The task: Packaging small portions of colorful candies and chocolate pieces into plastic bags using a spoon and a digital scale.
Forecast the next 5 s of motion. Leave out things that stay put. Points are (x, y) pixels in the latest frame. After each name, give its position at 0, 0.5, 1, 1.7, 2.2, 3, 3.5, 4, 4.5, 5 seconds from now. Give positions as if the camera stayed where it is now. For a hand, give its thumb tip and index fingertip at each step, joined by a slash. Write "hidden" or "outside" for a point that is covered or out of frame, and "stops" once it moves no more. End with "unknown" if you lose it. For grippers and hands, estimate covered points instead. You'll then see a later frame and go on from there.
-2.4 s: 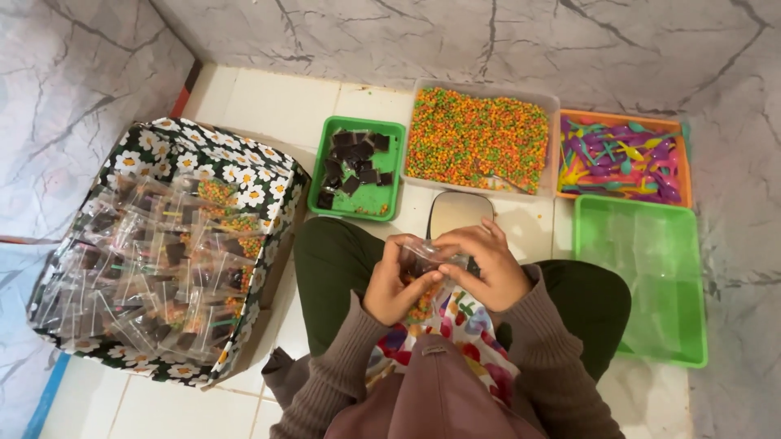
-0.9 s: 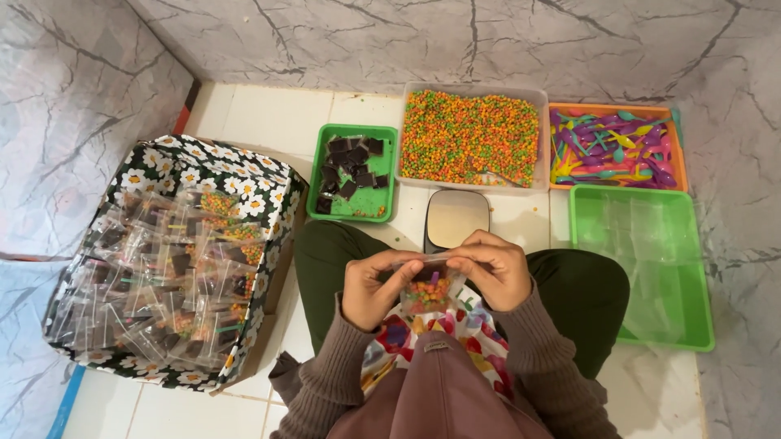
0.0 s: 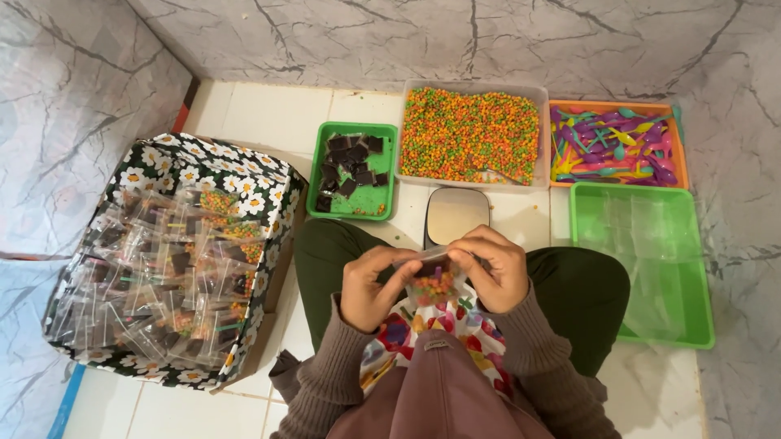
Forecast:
clear plastic candy bag: (431, 279) (423, 276) (286, 216) (134, 192) (144, 194) (141, 188) stops
clear plastic candy bag: hidden hidden hidden hidden hidden hidden hidden hidden (713, 256) (514, 236)
left hand: (415, 264)/(418, 258) (415, 258)/(416, 257) (295, 219)/(273, 208) (118, 205)/(116, 201) (126, 204)/(97, 201) (280, 221)/(272, 207) (327, 232)/(320, 220) (323, 224)/(320, 215) (421, 232)/(425, 219) (532, 240)/(500, 165)
right hand: (452, 254)/(445, 254) (424, 252)/(422, 254) (454, 213)/(459, 185) (514, 223)/(511, 219) (500, 222)/(498, 221) (525, 231)/(524, 225) (620, 281)/(632, 274) (639, 328)/(658, 317) (739, 271)/(773, 258) (539, 256)/(548, 242)

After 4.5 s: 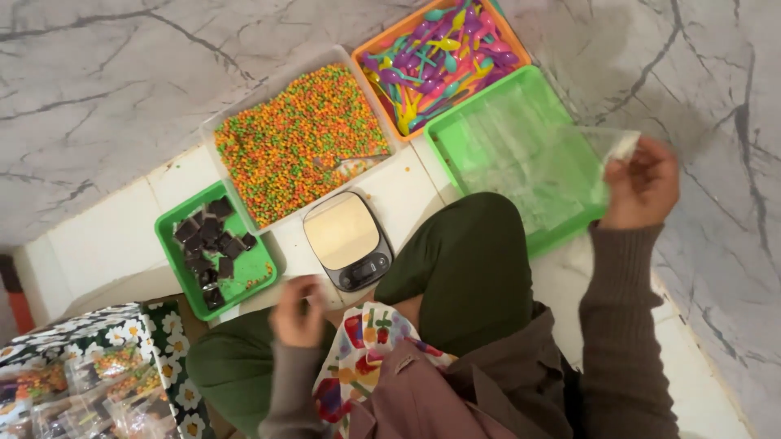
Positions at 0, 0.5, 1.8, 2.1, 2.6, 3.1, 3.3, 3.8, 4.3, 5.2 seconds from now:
clear plastic candy bag: (588, 163) (402, 253) (332, 283) (329, 281) (321, 289) (331, 307) (297, 309) (281, 307) (278, 307) (266, 235)
metal spoon: (354, 159) (354, 159) (354, 159) (354, 159) (354, 159) (354, 159) (362, 178) (388, 165) (359, 147) (339, 157)
small yellow plastic spoon: hidden hidden hidden hidden (370, 167) (318, 268) (298, 309) (283, 307) (280, 308) hidden
left hand: (318, 294)/(314, 279) (408, 285)/(339, 205) (351, 294)/(319, 260) (348, 292)/(314, 258) (345, 287)/(302, 261) (356, 321)/(322, 280) (321, 314)/(278, 284) (306, 306)/(264, 282) (301, 304)/(260, 283) (291, 241)/(250, 219)
right hand: (616, 168)/(638, 143) (442, 241)/(444, 219) (403, 114)/(391, 104) (409, 112)/(399, 103) (405, 153)/(408, 141) (338, 309)/(333, 310) (354, 202)/(344, 192) (395, 172)/(400, 168) (354, 148)/(350, 141) (340, 145)/(338, 143)

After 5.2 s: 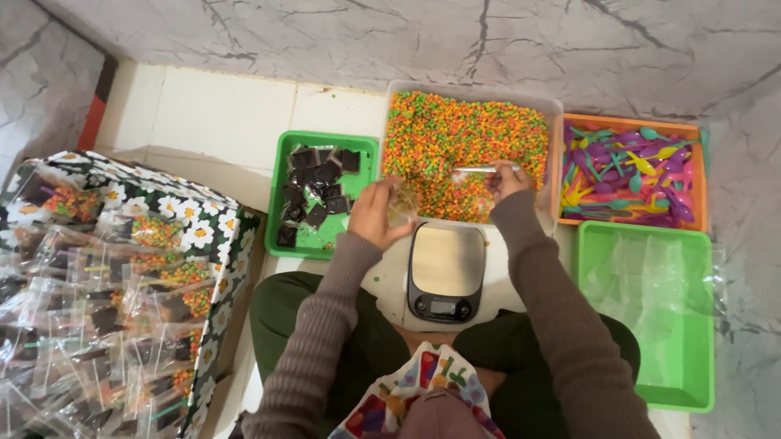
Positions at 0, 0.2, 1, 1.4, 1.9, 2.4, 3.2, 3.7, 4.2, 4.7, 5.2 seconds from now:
clear plastic candy bag: (400, 201) (412, 182) (412, 173) (393, 174) (385, 178) (404, 175) (399, 173) (398, 174) (423, 172) (426, 170) (411, 249)
metal spoon: (469, 169) (479, 161) (519, 173) (485, 200) (450, 183) (464, 154) (461, 183) (469, 161) (438, 169) (458, 160) (503, 206)
left hand: (418, 221)/(398, 178) (423, 200)/(404, 156) (422, 192)/(404, 144) (406, 187)/(383, 147) (395, 193)/(378, 150) (416, 190)/(399, 145) (409, 188)/(391, 145) (409, 191)/(390, 148) (431, 182)/(419, 144) (439, 187)/(422, 137) (437, 265)/(407, 217)
right hand: (499, 165)/(498, 162) (517, 156)/(517, 152) (545, 159)/(539, 159) (508, 190)/(498, 187) (469, 174)/(466, 174) (505, 140)/(496, 140) (484, 176)/(479, 175) (507, 151)/(501, 150) (454, 167)/(448, 162) (489, 176)/(479, 165) (530, 232)/(547, 215)

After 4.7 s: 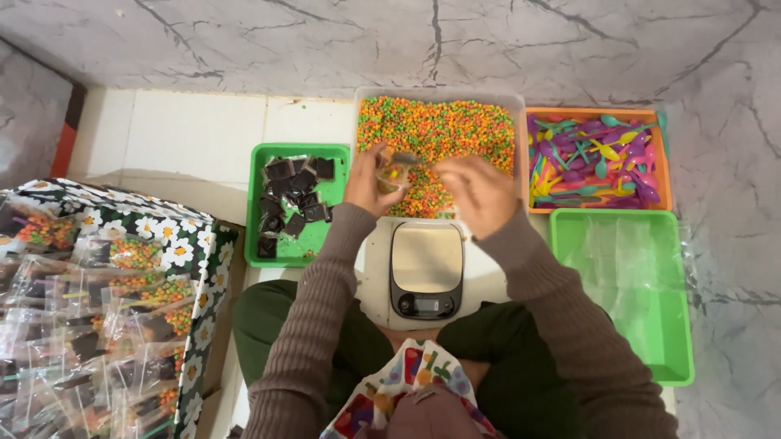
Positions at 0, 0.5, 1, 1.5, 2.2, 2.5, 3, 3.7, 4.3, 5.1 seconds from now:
clear plastic candy bag: (393, 174) (381, 251) (419, 292) (428, 263) (426, 257) (406, 263) (262, 267) (256, 262) (288, 285) (375, 363)
metal spoon: (425, 162) (479, 205) (467, 192) stops
small yellow plastic spoon: hidden hidden hidden hidden hidden hidden (259, 264) (253, 259) (286, 280) hidden
wrapped dark chocolate piece: hidden hidden hidden hidden hidden hidden hidden (316, 220) (286, 269) (373, 360)
left hand: (407, 190)/(385, 143) (407, 265)/(373, 221) (429, 309)/(387, 252) (306, 298)/(283, 281) (296, 291)/(276, 278) (308, 299)/(283, 279) (291, 276)/(222, 252) (282, 269)/(219, 248) (320, 294)/(248, 257) (398, 373)/(344, 328)
right hand: (446, 175)/(435, 165) (503, 227)/(518, 209) (429, 285)/(428, 281) (450, 264)/(453, 259) (465, 250)/(468, 250) (424, 254)/(429, 252) (281, 220)/(276, 209) (310, 222)/(314, 216) (303, 267)/(304, 268) (378, 345)/(376, 335)

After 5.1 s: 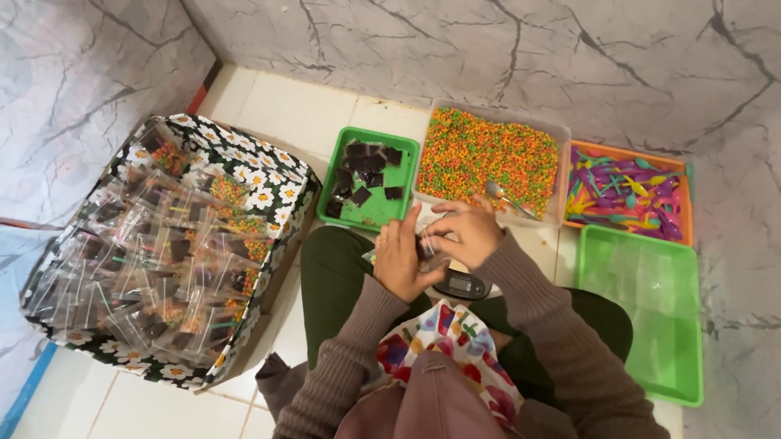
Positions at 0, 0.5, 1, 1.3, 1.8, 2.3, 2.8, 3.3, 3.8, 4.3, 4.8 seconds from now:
clear plastic candy bag: (430, 252) (443, 292) (447, 296) (447, 298) (448, 305) (448, 309) (434, 305) (405, 293) (214, 183) (142, 154) (171, 166)
wrapped dark chocolate piece: (428, 250) (442, 268) (445, 278) (449, 283) (452, 288) (450, 292) (435, 289) (403, 272) (206, 182) (131, 154) hidden
left hand: (446, 264)/(417, 206) (465, 282)/(450, 242) (449, 276)/(450, 260) (451, 273)/(451, 264) (450, 271)/(452, 264) (445, 272)/(445, 275) (433, 269)/(432, 271) (410, 263)/(408, 258) (192, 196)/(191, 186) (116, 164)/(116, 157) (141, 176)/(120, 165)
right hand: (432, 243)/(431, 238) (469, 266)/(463, 262) (471, 270)/(487, 231) (466, 271)/(458, 268) (473, 267)/(463, 274) (453, 270)/(455, 278) (442, 271)/(443, 273) (421, 256)/(418, 254) (537, 234)/(536, 227) (538, 245)/(535, 243) (539, 252)/(535, 249)

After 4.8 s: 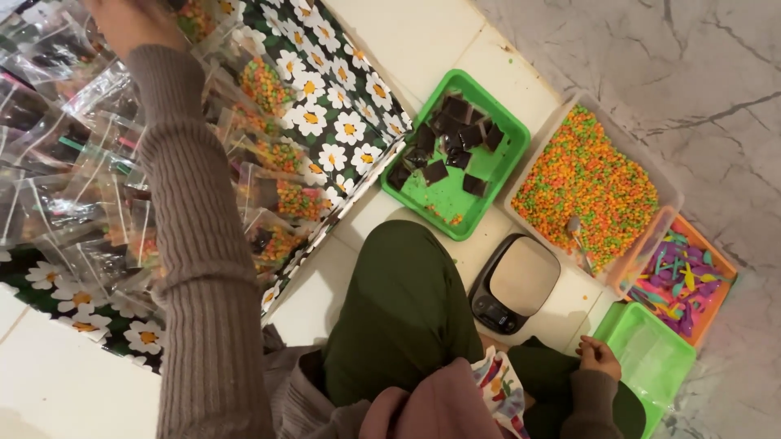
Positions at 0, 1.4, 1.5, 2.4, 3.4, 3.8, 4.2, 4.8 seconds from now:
clear plastic bag: hidden hidden hidden outside outside outside (620, 423) (600, 390)
left hand: (133, 12)/outside (436, 252)/(446, 249) (440, 253)/(450, 251) (469, 268)/(482, 259) outside/(706, 402) outside/(681, 400) (587, 434)/(633, 400) (590, 412)/(619, 367)
right hand: (587, 346)/(583, 339) (637, 398)/(645, 392) (619, 403)/(630, 405) outside outside outside outside/(630, 427) (624, 294)/(620, 293)

